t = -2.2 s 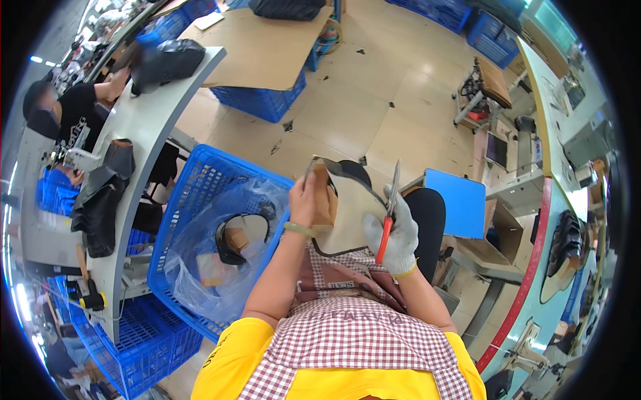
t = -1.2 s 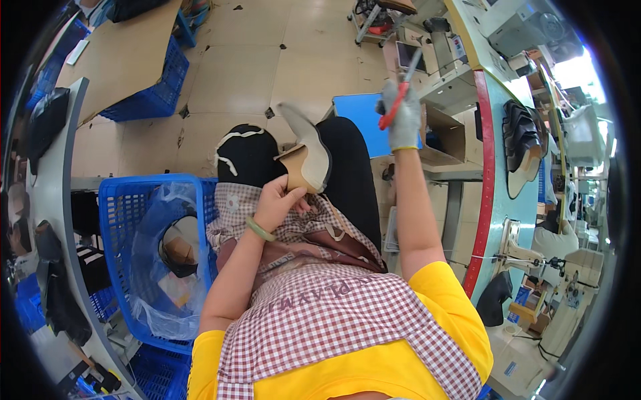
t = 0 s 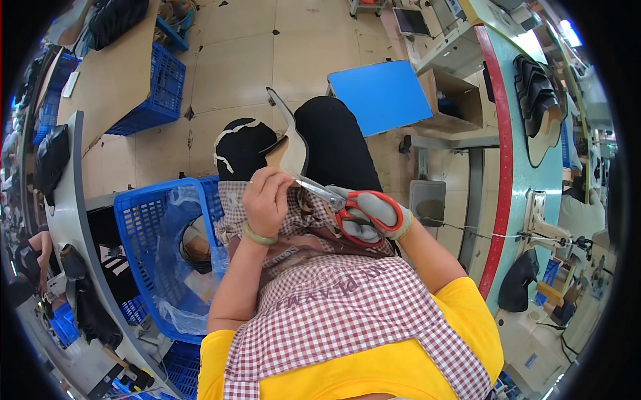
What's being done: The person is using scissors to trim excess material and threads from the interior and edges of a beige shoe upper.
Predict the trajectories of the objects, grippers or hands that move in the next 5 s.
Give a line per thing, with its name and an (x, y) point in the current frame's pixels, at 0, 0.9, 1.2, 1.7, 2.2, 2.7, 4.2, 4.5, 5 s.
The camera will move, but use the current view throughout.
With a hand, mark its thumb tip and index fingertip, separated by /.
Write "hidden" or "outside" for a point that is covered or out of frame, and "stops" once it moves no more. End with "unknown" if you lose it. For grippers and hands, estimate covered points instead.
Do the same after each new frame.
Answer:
red-handled scissors: (343, 203) (335, 209) (334, 207) (352, 211) (346, 203) (348, 192) (349, 180) (343, 173) (342, 160)
beige shoe upper: (290, 152) (296, 154) (301, 149) (316, 145) (315, 147) (314, 153) (307, 147) stops
left hand: (287, 182)/(285, 178) (297, 188)/(295, 185) (287, 182)/(286, 182) (322, 188)/(325, 186) (326, 196)/(329, 195) (319, 223)/(316, 223) (321, 176)/(319, 176) (325, 179)/(323, 180) (329, 190)/(326, 188)
right hand: (363, 196)/(328, 193) (344, 207)/(324, 196) (343, 203)/(326, 191) (365, 200)/(343, 193) (359, 190)/(337, 190) (355, 192)/(344, 177) (356, 182)/(350, 172) (343, 182)/(340, 165) (345, 151)/(344, 163)

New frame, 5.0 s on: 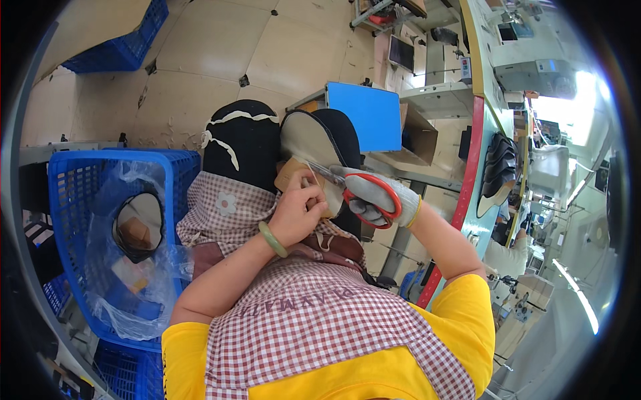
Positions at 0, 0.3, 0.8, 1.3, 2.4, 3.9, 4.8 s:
red-handled scissors: (346, 182) (343, 178) (358, 199) (350, 195) (338, 187) (348, 209) (348, 197)
beige shoe upper: (309, 160) (310, 161) (332, 153) (337, 162) (322, 151) (341, 169) (335, 162)
left hand: (323, 206)/(319, 204) (328, 214)/(323, 211) (339, 218)/(338, 214) (292, 167)/(292, 169) (304, 146)/(299, 147) (325, 181)/(322, 182) (316, 172)/(316, 176)
right hand: (356, 176)/(343, 184) (354, 172)/(346, 189) (366, 203)/(347, 200) (366, 189)/(346, 191) (347, 184)/(333, 186) (359, 209)/(343, 201) (370, 191)/(345, 200)

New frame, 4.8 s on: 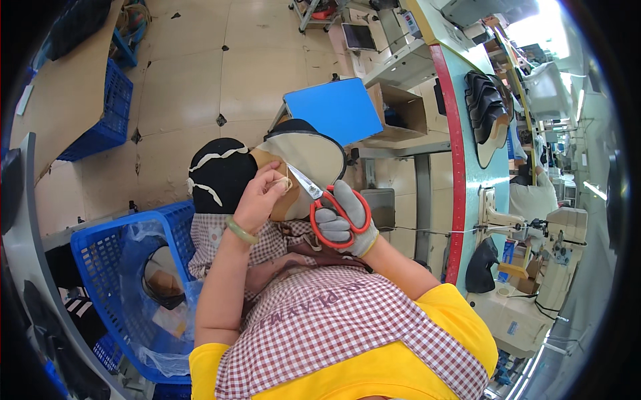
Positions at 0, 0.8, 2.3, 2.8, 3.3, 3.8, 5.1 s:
red-handled scissors: (320, 197) (312, 191) (311, 200) (307, 197) (307, 189) (301, 182) (282, 166)
beige shoe upper: (301, 168) (304, 167) (294, 165) (291, 165) (288, 163) (287, 155) (285, 156)
left hand: (285, 184)/(287, 187) (292, 188)/(291, 189) (293, 165)/(287, 168) (281, 174)/(279, 171) (275, 174)/(269, 172) (266, 174)/(262, 174) (252, 140)/(239, 144)
right hand: (341, 183)/(318, 200) (311, 191)/(304, 192) (317, 196)/(305, 192) (308, 202)/(302, 187) (312, 191)/(300, 179) (307, 180)/(292, 174) (282, 171)/(274, 163)

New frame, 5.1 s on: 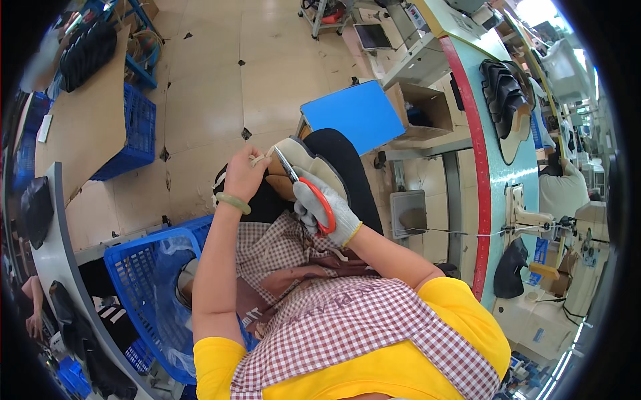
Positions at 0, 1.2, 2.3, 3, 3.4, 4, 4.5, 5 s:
red-handled scissors: (297, 181) (308, 203) (346, 184) (356, 122) (413, 125) (397, 175) (551, 172) (512, 151)
beige shoe upper: (302, 170) (297, 165) (270, 165) (284, 159) (346, 154) (315, 162) (509, 101) (513, 123)
left hand: (268, 157)/(257, 161) (246, 200)/(254, 196) (221, 230)/(230, 232) (217, 209)/(224, 203) (313, 223)/(315, 174) (264, 180)/(261, 174) (279, 178)/(277, 145) (159, 240)/(159, 233)
right hand: (296, 187)/(291, 178) (324, 195)/(307, 214) (334, 207)/(327, 164) (329, 149)/(332, 99) (402, 138)/(375, 95) (397, 177)/(389, 139) (544, 154)/(550, 155) (519, 144)/(515, 144)

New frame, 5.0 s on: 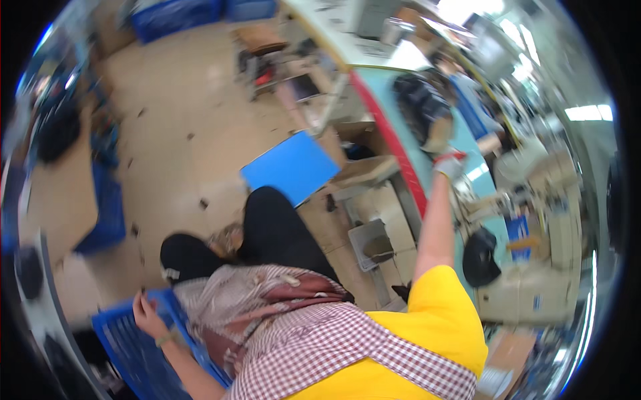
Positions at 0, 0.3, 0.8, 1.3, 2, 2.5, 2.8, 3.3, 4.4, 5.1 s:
red-handled scissors: (451, 156) (473, 176) (494, 130) (241, 153) (225, 200) (275, 165) (288, 171) (286, 162) (276, 266) (269, 269)
beige shoe upper: (181, 345) (181, 345) (183, 343) (140, 348) (191, 253) (233, 227) (260, 214) (240, 226) stops
left hand: (141, 296)/(140, 291) (174, 351)/(172, 350) (190, 351)/(186, 357) (166, 366)/(163, 363) (173, 275)/(163, 264) (187, 237)/(201, 238) (259, 267)/(255, 254) (244, 249)/(243, 250) (233, 261)/(232, 255) (229, 258)/(229, 255)
right hand: (455, 147)/(451, 149) (451, 169)/(446, 170) (495, 130)/(493, 131) (237, 169)/(233, 149) (209, 217)/(208, 192) (259, 179)/(260, 162) (275, 180)/(283, 164) (271, 169)/(278, 160) (283, 260)/(262, 260) (275, 261)/(259, 259)

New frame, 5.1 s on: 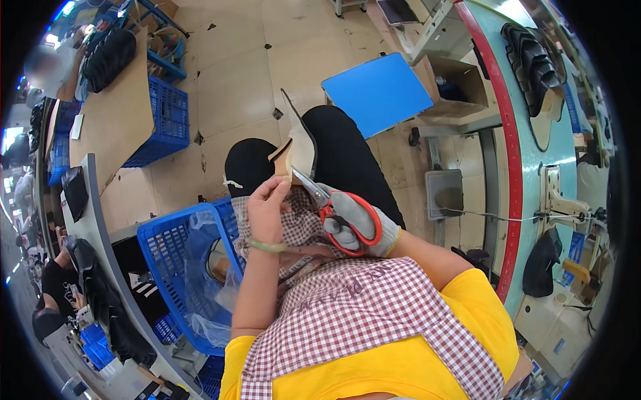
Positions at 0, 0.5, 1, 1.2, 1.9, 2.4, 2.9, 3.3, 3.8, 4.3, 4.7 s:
red-handled scissors: (327, 203) (342, 203) (338, 190) (341, 187) (350, 209) (350, 202) (357, 190) (348, 186) (331, 169) (337, 161) (357, 167)
beige shoe upper: (296, 152) (303, 150) (304, 150) (306, 150) (301, 176) (311, 165) (311, 166) (311, 165) (313, 159) (325, 161) (333, 163)
left hand: (284, 183)/(283, 179) (312, 188)/(312, 186) (322, 194)/(324, 195) (327, 202)/(327, 204) (292, 217)/(293, 214) (316, 184)/(313, 184) (323, 187)/(321, 186) (329, 192)/(326, 191) (340, 203)/(339, 200) (307, 170)/(301, 164) (318, 166)/(311, 153)
right hand: (336, 197)/(318, 189) (349, 194)/(332, 188) (347, 180)/(330, 178) (349, 177)/(337, 180) (354, 212)/(346, 196) (352, 204)/(348, 191) (362, 182)/(349, 185) (350, 190)/(346, 179) (327, 163)/(333, 177) (344, 148)/(338, 169) (370, 156)/(358, 177)

